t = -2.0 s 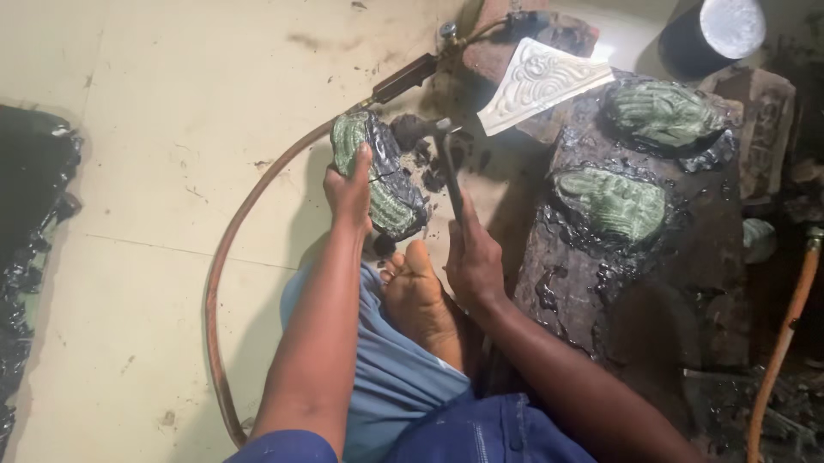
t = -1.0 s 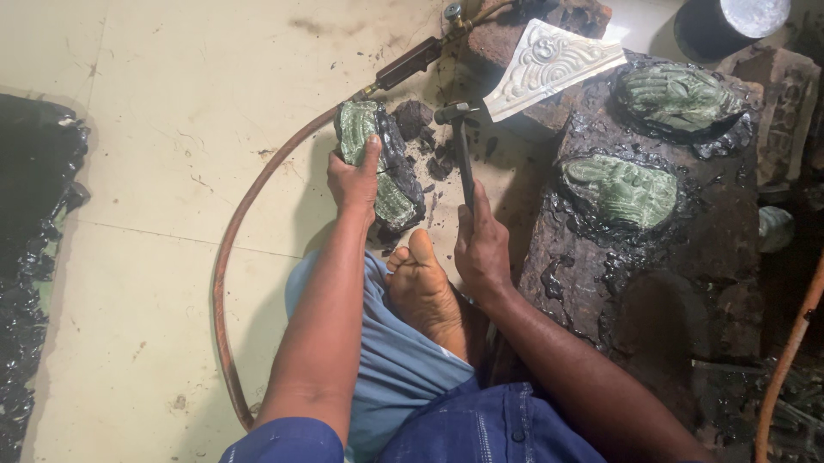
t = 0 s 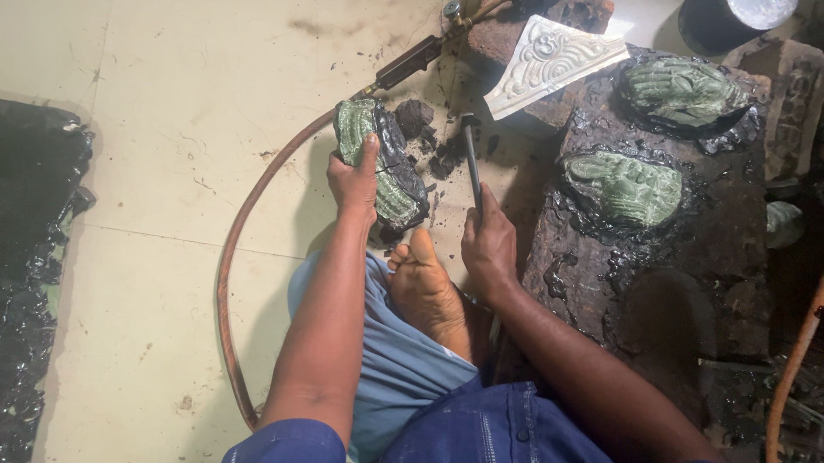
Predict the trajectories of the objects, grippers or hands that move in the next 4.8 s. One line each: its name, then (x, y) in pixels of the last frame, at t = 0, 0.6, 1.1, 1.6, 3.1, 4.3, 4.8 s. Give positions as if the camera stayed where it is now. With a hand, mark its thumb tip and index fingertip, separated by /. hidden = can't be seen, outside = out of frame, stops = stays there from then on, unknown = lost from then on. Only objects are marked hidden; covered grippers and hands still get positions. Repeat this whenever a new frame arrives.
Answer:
longer green embossed piece with black pitch backing: (364, 135) (365, 132) (365, 124) (369, 117) (356, 117) (361, 119) (365, 118)
left hand: (375, 137)/(360, 141) (373, 137)/(363, 142) (373, 134)/(363, 138) (387, 126)/(360, 132) (371, 129)/(350, 123) (379, 143)/(357, 129) (382, 142)/(356, 133)
right hand: (471, 213)/(485, 182) (472, 216)/(484, 187) (474, 219)/(485, 189) (472, 222)/(477, 179) (446, 230)/(467, 184) stops

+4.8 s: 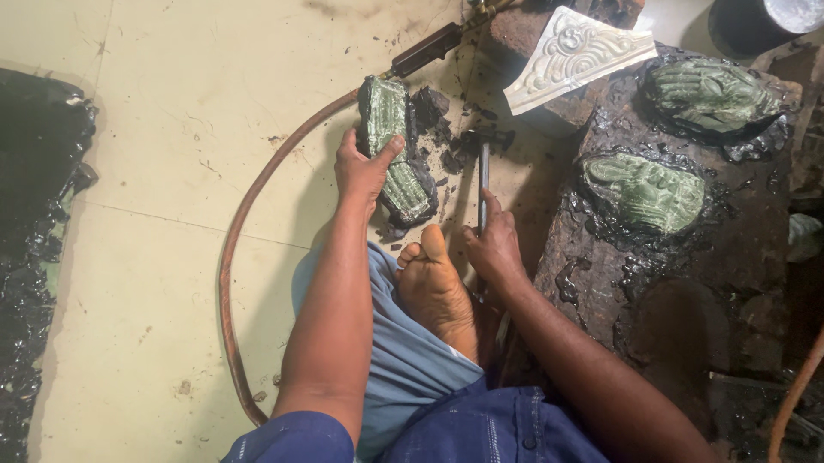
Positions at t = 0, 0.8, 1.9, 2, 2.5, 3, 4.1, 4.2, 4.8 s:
small metal hammer: (484, 180) (485, 182) (473, 160) (466, 165) (465, 161) (460, 168) (455, 178) (452, 174) (463, 165)
longer green embossed piece with black pitch backing: (386, 116) (350, 98) (384, 134) (380, 136) (374, 133) stops
left hand: (402, 141)/(376, 131) (368, 128)/(348, 108) (385, 122)/(369, 115) (387, 128)/(372, 118) (384, 125)/(367, 117) (379, 131)/(359, 124) (381, 125)/(362, 119) stops
right hand: (466, 230)/(489, 188) (468, 227)/(493, 187) (485, 208)/(494, 160) (477, 215)/(478, 164) (472, 210)/(473, 168) (471, 214)/(472, 167) (477, 210)/(485, 169) (471, 209)/(475, 169) (463, 208)/(471, 162)

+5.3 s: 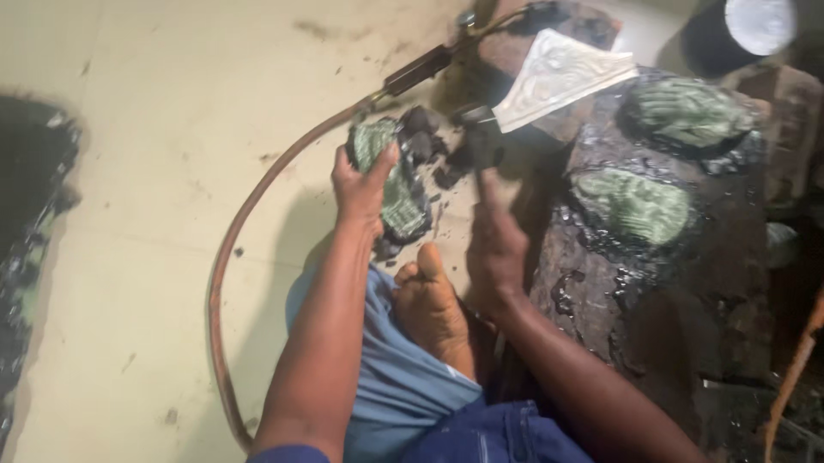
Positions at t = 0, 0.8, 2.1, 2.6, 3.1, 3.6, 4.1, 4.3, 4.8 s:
small metal hammer: (482, 167) (495, 171) (468, 174) (488, 165) (496, 170) (461, 172) (451, 185) (447, 181) (466, 178)
left hand: (395, 150)/(376, 141) (395, 147)/(375, 138) (401, 154)/(378, 142) (399, 153)/(378, 142) (398, 149)/(377, 142) (401, 153)/(380, 143) (397, 152)/(376, 143) (395, 151)/(376, 142) (385, 139)/(363, 130)
right hand: (477, 219)/(487, 178) (477, 220)/(485, 179) (471, 225)/(477, 183) (474, 219)/(484, 181) (474, 225)/(487, 183) (472, 224)/(484, 177) (461, 223)/(466, 183) (471, 221)/(475, 177) (466, 221)/(478, 180)

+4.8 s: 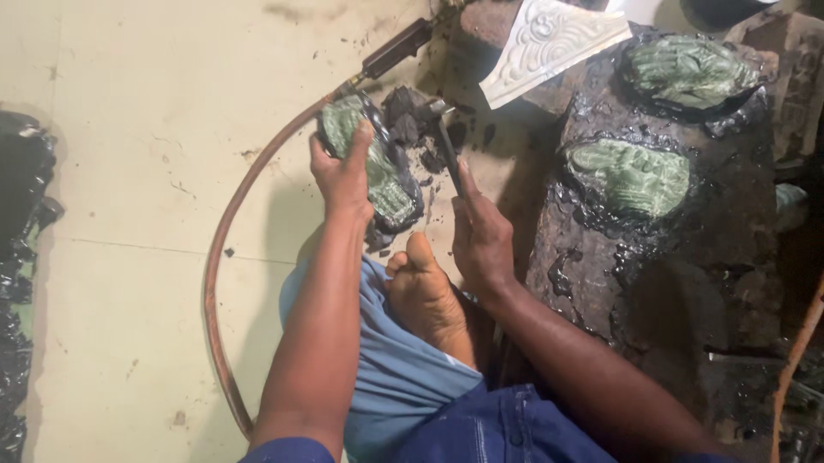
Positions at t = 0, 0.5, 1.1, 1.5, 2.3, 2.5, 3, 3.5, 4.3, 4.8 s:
small metal hammer: (452, 161) (471, 164) (472, 163) (475, 162) (489, 148) (486, 151) (487, 151) (453, 172) (433, 174) (444, 167)
longer green embossed piece with black pitch backing: (352, 132) (303, 171) stops
shorter green embossed piece with black pitch backing: (397, 202) (397, 202) (397, 202) (406, 192) (407, 187) (406, 185) (403, 181) (375, 184) stops
left hand: (367, 126)/(344, 118) (323, 148)/(274, 146) (365, 173)/(304, 151) (418, 190)/(371, 165) (439, 188)/(397, 151) (441, 189)/(400, 149) (441, 180)/(403, 151) (358, 139)/(361, 132) (368, 143)/(352, 134) (369, 148)/(359, 139)
right hand: (456, 205)/(464, 161) (471, 204)/(483, 157) (467, 198)/(480, 159) (469, 195)/(485, 155) (486, 179)/(490, 178) (484, 181)/(491, 169) (485, 182)/(487, 176) (454, 204)/(458, 163) (462, 203)/(461, 164) (451, 200)/(453, 171)

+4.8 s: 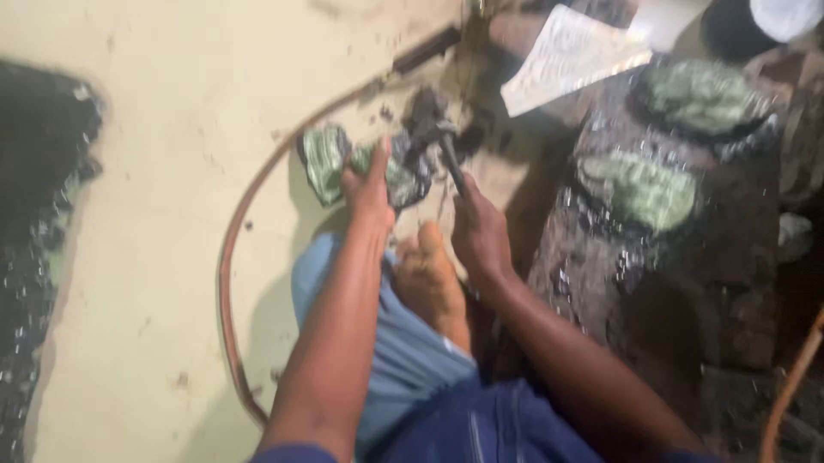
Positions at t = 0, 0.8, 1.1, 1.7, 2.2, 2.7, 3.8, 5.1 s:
small metal hammer: (453, 167) (449, 171) (482, 169) (468, 169) (489, 169) (465, 166) (464, 170) (488, 180)
shorter green embossed piece with black pitch backing: (393, 171) (394, 175) (402, 171) (399, 172) (403, 174) (396, 170) (390, 170) (362, 121)
left hand: (385, 144)/(376, 136) (389, 146)/(380, 138) (388, 144)/(384, 137) (386, 145)/(376, 146) (390, 149)/(382, 136) (383, 144)/(367, 139) (377, 142)/(363, 138) (391, 114)/(343, 74)
right hand: (457, 198)/(461, 171) (459, 202)/(463, 173) (469, 196)/(479, 168) (468, 199)/(476, 164) (472, 198)/(481, 166) (466, 200)/(478, 171) (467, 201)/(474, 169) (484, 206)/(497, 172)

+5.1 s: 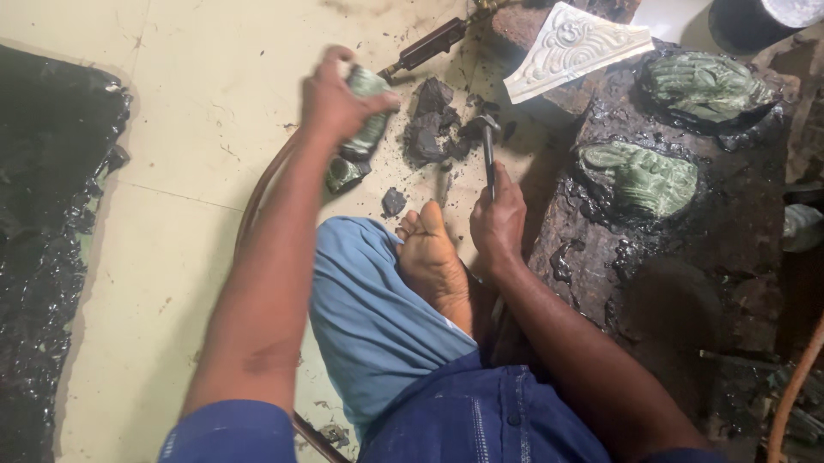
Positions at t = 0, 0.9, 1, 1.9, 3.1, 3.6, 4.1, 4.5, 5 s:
small metal hammer: (489, 167) (488, 174) (489, 173) (509, 202) stops
longer green embossed piece with black pitch backing: (344, 167) (344, 167) (344, 167) (344, 167) (576, 226) (636, 286) (612, 269) (634, 271) (736, 298)
shorter green embossed piece with black pitch backing: (367, 109) (341, 138) (343, 145) (472, 169) (574, 286) (598, 314) (591, 315) (616, 325) (661, 312)
left hand: (394, 102)/(349, 64) (348, 167)/(331, 104) (352, 176)/(332, 110) (325, 140)/(289, 131) (566, 226)/(546, 199) (611, 283)/(580, 237) (600, 283)/(560, 244) (604, 304)/(595, 259) (670, 335)/(646, 257)
right hand: (486, 194)/(498, 160) (484, 207)/(485, 173) (481, 208)/(485, 173) (468, 199)/(489, 142) (599, 286)/(595, 248) (630, 325)/(610, 286) (623, 323)/(606, 281) (641, 329)/(631, 285) (620, 352)/(660, 272)

